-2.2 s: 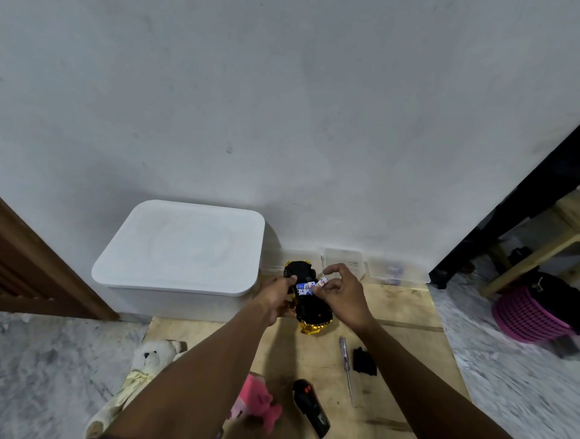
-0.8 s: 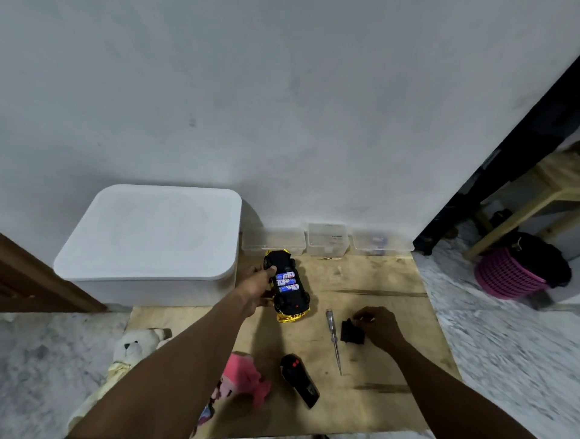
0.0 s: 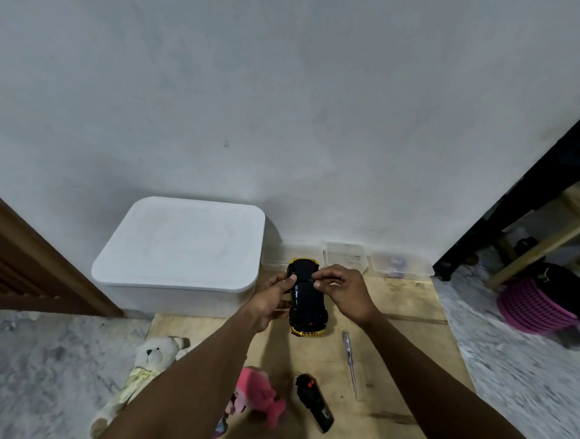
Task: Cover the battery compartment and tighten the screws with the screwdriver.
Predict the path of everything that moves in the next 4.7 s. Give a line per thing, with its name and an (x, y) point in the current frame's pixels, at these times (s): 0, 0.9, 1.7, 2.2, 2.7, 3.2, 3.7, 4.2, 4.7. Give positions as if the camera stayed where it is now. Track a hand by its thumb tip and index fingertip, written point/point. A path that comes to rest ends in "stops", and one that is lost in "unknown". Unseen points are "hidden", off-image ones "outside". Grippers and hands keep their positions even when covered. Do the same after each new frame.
left hand: (297, 278)/(298, 279) (293, 279)/(297, 279) (297, 272)/(299, 272) (305, 276)/(299, 273) (301, 266)/(301, 268) (307, 277)/(301, 270) (309, 274)/(303, 270) (300, 264)/(301, 265) (298, 262)/(300, 266)
right hand: (316, 285)/(313, 276) (313, 285)/(309, 277) (306, 288)/(303, 269) (308, 285)/(310, 273) (310, 279)/(310, 271) (314, 278)/(314, 272) (312, 277)/(317, 274) (311, 271)/(311, 265) (313, 271)/(312, 266)

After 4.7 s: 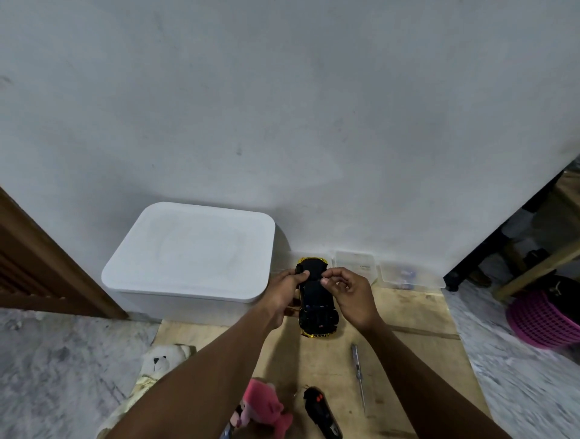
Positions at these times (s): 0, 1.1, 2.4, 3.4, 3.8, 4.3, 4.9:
gold toy car with black underside: (316, 297) (318, 301) (312, 304) stops
clear-handled screwdriver: (358, 373) (358, 373) (366, 271) (329, 260) (324, 264) stops
left hand: (308, 272)/(310, 276) (321, 284)/(313, 278) (313, 286)/(321, 284) (315, 282)/(320, 280) (315, 283)/(320, 281) stops
right hand: (324, 282)/(323, 277) (327, 285)/(327, 282) (366, 272)/(379, 249) (334, 264)/(335, 230) (324, 261)/(324, 240) (320, 263)/(320, 244) (317, 266)/(320, 245)

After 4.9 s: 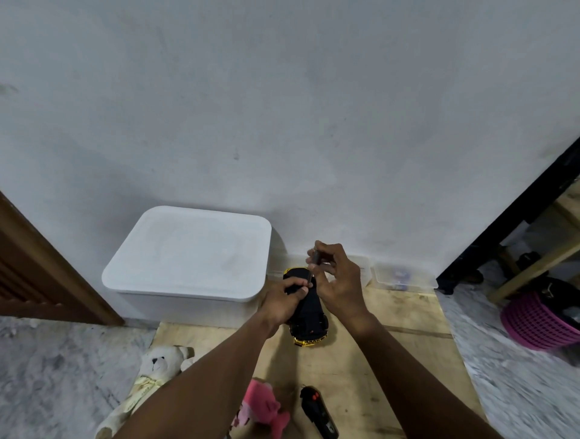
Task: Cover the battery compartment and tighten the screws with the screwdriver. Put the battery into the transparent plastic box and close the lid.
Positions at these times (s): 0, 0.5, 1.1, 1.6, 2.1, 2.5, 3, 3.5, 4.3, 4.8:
gold toy car with black underside: (305, 307) (306, 308) (304, 306) (308, 301) (310, 297) (314, 305) (296, 340) stops
clear-handled screwdriver: (314, 263) (316, 262) (312, 264) (355, 249) (335, 300) (353, 341) (340, 286) (332, 261) (323, 247) hidden
long transparent plastic box lid: (294, 262) (294, 262) (294, 262) (294, 262) (294, 262) (294, 262) (294, 262) (303, 258) (304, 249) (305, 244)
left hand: (306, 285)/(312, 284) (306, 286)/(312, 283) (304, 285)/(310, 282) (299, 284)/(303, 261) (309, 277)/(294, 260) (318, 301)/(305, 280) (316, 331)/(288, 305) (289, 280)/(286, 261) (286, 254)/(292, 242) (291, 252)/(293, 242)
right hand: (312, 265)/(314, 245) (314, 263)/(318, 243) (312, 265)/(314, 244) (350, 250)/(359, 227) (307, 314)/(324, 277) (317, 313)/(322, 295) (332, 295)/(331, 286) (309, 280)/(312, 266) (320, 270)/(313, 259) (297, 269)/(289, 265)

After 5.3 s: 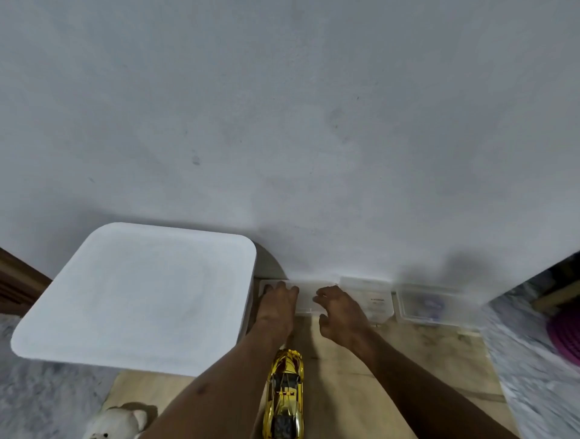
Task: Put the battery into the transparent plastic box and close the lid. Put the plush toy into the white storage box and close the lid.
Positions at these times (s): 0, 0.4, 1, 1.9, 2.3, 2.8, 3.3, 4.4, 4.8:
long transparent plastic box lid: (304, 294) (302, 294) (294, 304) stops
white storage box lid: (142, 296) (142, 296) (142, 296) (146, 299) (141, 288) (124, 291) (465, 432) outside outside
white teddy bear: (116, 427) (116, 427) (116, 427) (116, 427) (116, 427) (116, 427) (116, 427) (116, 427) outside
left hand: (281, 313)/(295, 286) (280, 318)/(294, 282) (264, 258)/(253, 234) (60, 285)/(65, 298) (58, 264)/(65, 279) (32, 254)/(46, 273) (370, 378)/(339, 370) outside/(171, 436) outside/(85, 436)
right hand: (322, 314)/(312, 292) (318, 314)/(313, 300) (310, 298)/(314, 287) (225, 280)/(246, 287) (222, 275)/(244, 284) (244, 252)/(258, 279) (541, 390)/(553, 411) outside/(212, 438) outside

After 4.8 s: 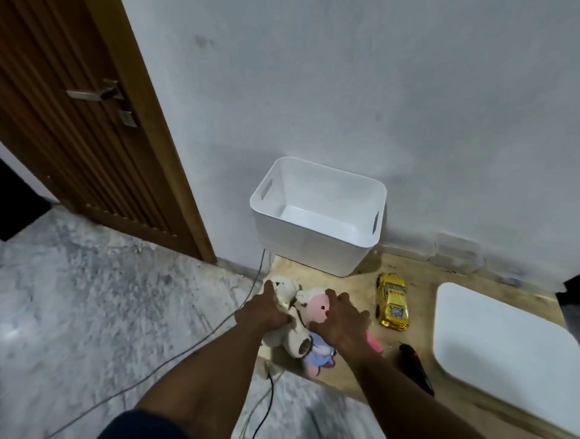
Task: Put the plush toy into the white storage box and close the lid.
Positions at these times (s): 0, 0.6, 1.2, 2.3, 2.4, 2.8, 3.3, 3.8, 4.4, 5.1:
white storage box lid: (510, 353) (510, 353) (510, 353) (510, 353) (510, 353) (510, 353) (510, 353) (510, 353) (520, 355) (550, 344)
white teddy bear: (283, 317) (278, 214) (294, 221) stops
pink plush doll in blue outfit: (316, 326) (321, 230) (342, 231) stops
bright pink dolphin plush: (372, 342) (372, 342) (372, 342) (359, 348) (359, 327) (315, 179) (307, 219) stops
black remote with red buttons: (415, 369) (415, 369) (415, 369) (412, 353) (410, 332) (365, 186) (321, 220) hidden hidden hidden
left hand: (298, 317)/(270, 282) (282, 211)/(258, 176) (306, 185)/(297, 165) (366, 358)/(378, 337) (365, 332)/(376, 314) (318, 177)/(322, 167) (310, 184)/(312, 164) (447, 252)/(452, 249) (469, 328)/(439, 318) (474, 303)/(448, 295)
right hand: (308, 321)/(327, 294) (304, 229)/(336, 200) (344, 191)/(356, 177) (403, 360)/(404, 340) (399, 342)/(402, 320) (363, 180)/(362, 173) (348, 189)/(361, 172) (511, 271)/(509, 262) outside outside

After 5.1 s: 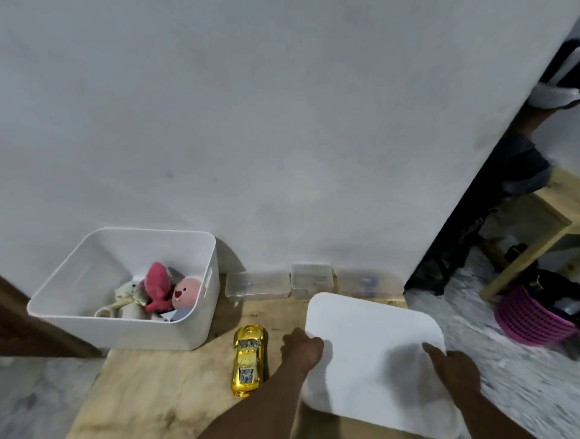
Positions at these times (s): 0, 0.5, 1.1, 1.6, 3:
white storage box lid: (379, 362) (246, 262) (90, 272) (100, 273) (113, 271)
left hand: (317, 338)/(302, 333) (186, 236)/(188, 234) (37, 262)/(49, 265) (53, 267)/(61, 268) (81, 245)/(89, 252)
right hand: (422, 341)/(434, 372) (331, 240)/(343, 262) (190, 254)/(206, 262) (202, 256)/(210, 265) (205, 246)/(218, 231)

